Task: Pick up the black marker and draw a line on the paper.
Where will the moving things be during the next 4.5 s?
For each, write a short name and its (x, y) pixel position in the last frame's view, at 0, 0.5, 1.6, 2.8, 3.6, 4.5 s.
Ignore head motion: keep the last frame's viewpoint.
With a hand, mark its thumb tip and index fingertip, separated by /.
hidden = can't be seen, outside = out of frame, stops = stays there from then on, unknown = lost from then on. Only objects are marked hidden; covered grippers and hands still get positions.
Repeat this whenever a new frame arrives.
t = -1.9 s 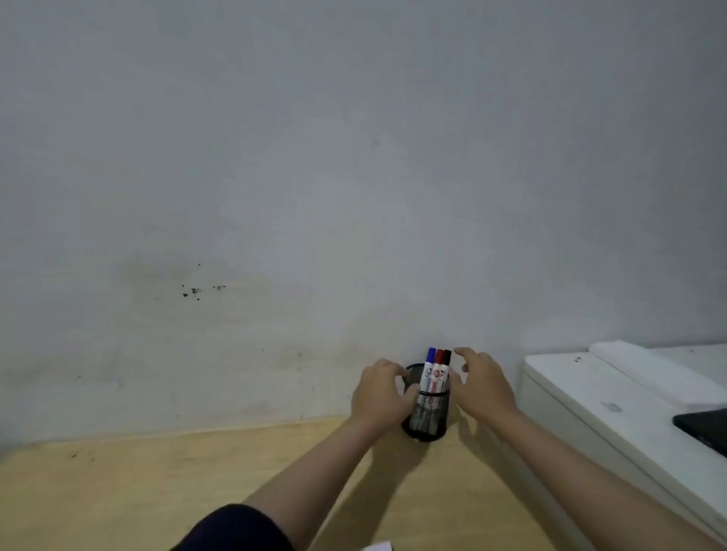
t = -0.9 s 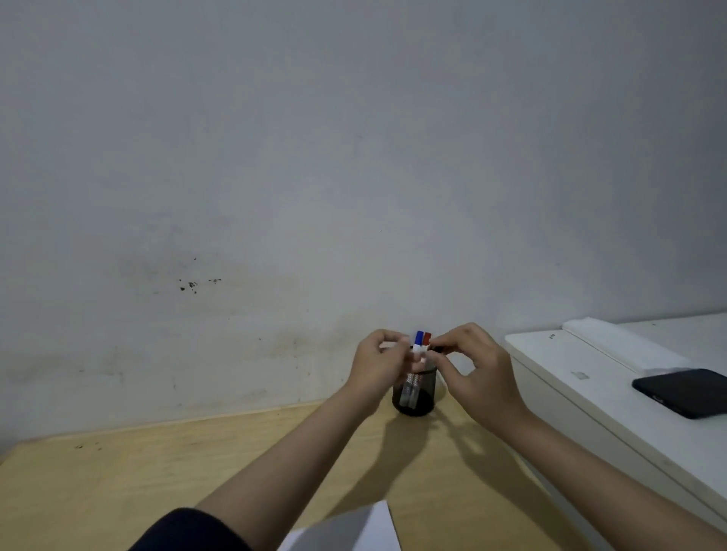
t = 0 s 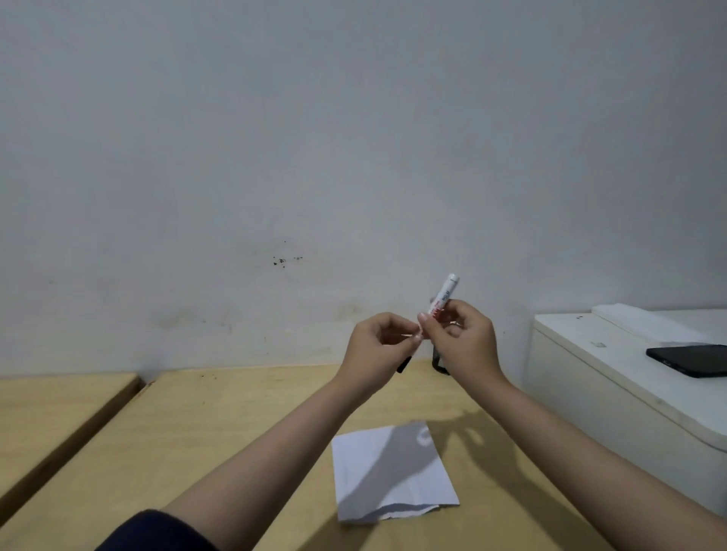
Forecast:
black marker: (431, 318) (427, 336) (411, 355) (372, 416) (368, 418) (397, 399)
black marker cap: (403, 364) (394, 367) hidden (345, 406) stops
left hand: (421, 339)/(417, 334) (400, 371)/(401, 366) (348, 403)/(351, 406) (341, 467)/(338, 453) (339, 466)/(337, 455) (340, 405)/(340, 396)
right hand: (422, 316)/(428, 314) (420, 332)/(422, 334) (406, 355)/(403, 339) (339, 413)/(359, 421) (341, 418)/(355, 423) (368, 383)/(376, 386)

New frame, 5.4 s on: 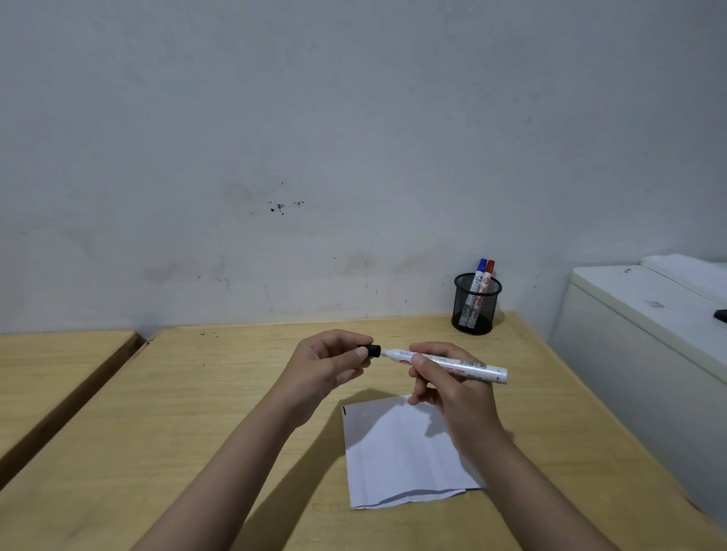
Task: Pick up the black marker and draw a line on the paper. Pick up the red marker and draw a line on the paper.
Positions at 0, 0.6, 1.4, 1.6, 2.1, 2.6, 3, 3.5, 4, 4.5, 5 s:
black marker: (443, 365) (433, 376) (430, 340) (449, 320) (515, 248) (491, 292) stops
red marker: (482, 293) (482, 293) (482, 293) (482, 293) (482, 293) (482, 293) (480, 283) (479, 281) (445, 332) (445, 358) (449, 354)
black marker cap: (371, 351) (369, 366) (397, 326) (424, 304) (536, 224) (499, 267) (493, 265) stops
red marker cap: (490, 266) (490, 266) (490, 266) (490, 266) (490, 266) (490, 266) (488, 262) (486, 273) (432, 380) (394, 404) (382, 392)
left hand: (364, 354)/(373, 344) (365, 371)/(371, 361) (395, 323)/(401, 319) (422, 300)/(424, 286) (471, 283)/(461, 277) (469, 284)/(461, 281) (469, 284)/(461, 282) (468, 275)/(475, 281) (439, 352)/(441, 336) (410, 414)/(407, 397) (376, 391)/(396, 396)
right hand: (413, 358)/(407, 352) (403, 379)/(396, 363) (425, 346)/(424, 320) (448, 325)/(442, 296) (521, 241)/(536, 214) (488, 279)/(497, 259) (485, 264)/(489, 260) (481, 281)/(484, 273) (462, 348)/(470, 317) (431, 357)/(426, 353) (413, 358)/(412, 368)

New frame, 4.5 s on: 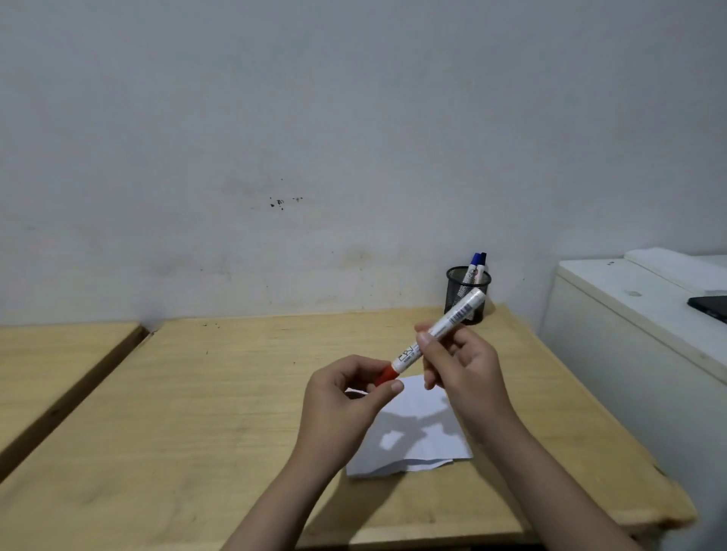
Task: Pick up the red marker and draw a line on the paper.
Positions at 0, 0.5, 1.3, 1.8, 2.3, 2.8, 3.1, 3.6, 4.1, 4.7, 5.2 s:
red marker: (432, 335) (435, 331) (453, 333) (416, 347) (384, 364) (380, 368) (377, 368) (385, 366) (401, 345) (419, 336) (422, 325)
red marker cap: (385, 376) (375, 368) (344, 363) (343, 364) (343, 364) (343, 364) (343, 364) (343, 364) (351, 354) (363, 338) (362, 334)
left hand: (400, 386)/(397, 370) (370, 368)/(387, 371) (345, 370)/(354, 362) (352, 417)/(339, 387) (354, 421)/(343, 400) (351, 422)/(344, 406) (350, 420)/(344, 406) (350, 420)/(344, 408) (349, 364)/(355, 357) (358, 348)/(359, 338) (361, 347)/(358, 335)
right hand: (419, 334)/(415, 332) (403, 336)/(403, 345) (424, 335)/(427, 345) (383, 342)/(390, 350) (350, 360)/(364, 376) (347, 368)/(360, 383) (345, 370)/(355, 383) (354, 362)/(365, 377) (364, 347)/(370, 342) (390, 330)/(380, 332) (381, 330)/(373, 326)

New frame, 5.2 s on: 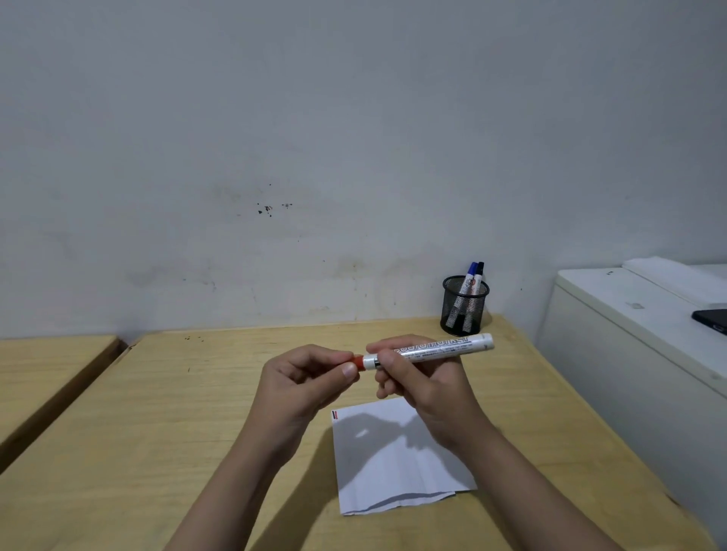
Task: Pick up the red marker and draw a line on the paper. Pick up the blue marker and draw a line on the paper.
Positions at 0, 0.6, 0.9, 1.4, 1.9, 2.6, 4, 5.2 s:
red marker: (424, 352) (423, 349) (483, 303) (487, 275) (474, 295) stops
blue marker: (462, 293) (462, 293) (462, 293) (462, 293) (462, 293) (461, 272) (477, 372) (382, 385)
red marker cap: (357, 364) (393, 339) (476, 266) (494, 251) (482, 269) stops
blue marker cap: (473, 268) (473, 268) (473, 268) (473, 268) (473, 268) (462, 272) (337, 373) (337, 384)
left hand: (356, 377)/(352, 360) (394, 341)/(395, 325) (443, 294)/(442, 283) (466, 284)/(454, 279) (466, 288)/(452, 279) (448, 266)/(461, 279) (342, 374)/(349, 365) (351, 448)/(334, 427)
right hand: (378, 355)/(368, 351) (413, 351)/(412, 331) (478, 288)/(478, 250) (495, 262)/(492, 244) (476, 267)/(480, 255) (461, 273)/(466, 270) (449, 367)/(443, 381) (348, 377)/(365, 396)

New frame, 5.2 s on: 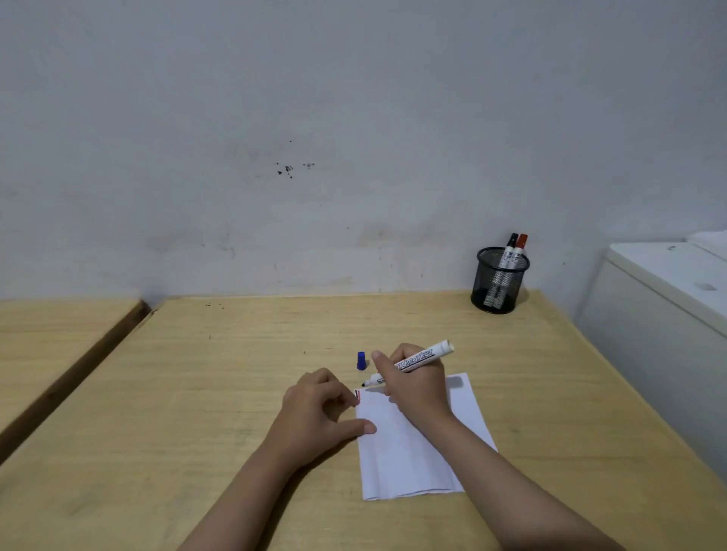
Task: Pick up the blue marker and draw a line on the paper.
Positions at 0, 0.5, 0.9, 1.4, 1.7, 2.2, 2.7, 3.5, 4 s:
blue marker: (409, 364) (402, 368) (404, 367) (427, 359) (438, 347) (437, 338) (445, 318) (491, 279) (536, 235)
blue marker cap: (361, 360) (361, 360) (361, 360) (361, 360) (359, 354) (373, 335) (378, 328) (476, 251) (552, 204)
left hand: (377, 429)/(358, 406) (373, 423)/(357, 407) (375, 423)/(357, 408) (357, 363)/(364, 344) (366, 356)/(367, 353) (370, 337)/(372, 329) (376, 332)/(378, 325) (442, 278)/(433, 262) (505, 252)/(488, 245)
right hand: (373, 354)/(392, 376) (371, 364)/(387, 383) (375, 367)/(392, 384) (391, 339)/(397, 350) (400, 335)/(406, 330) (400, 325)/(398, 334) (397, 318)/(399, 320) (478, 273)/(478, 230) (539, 223)/(551, 197)

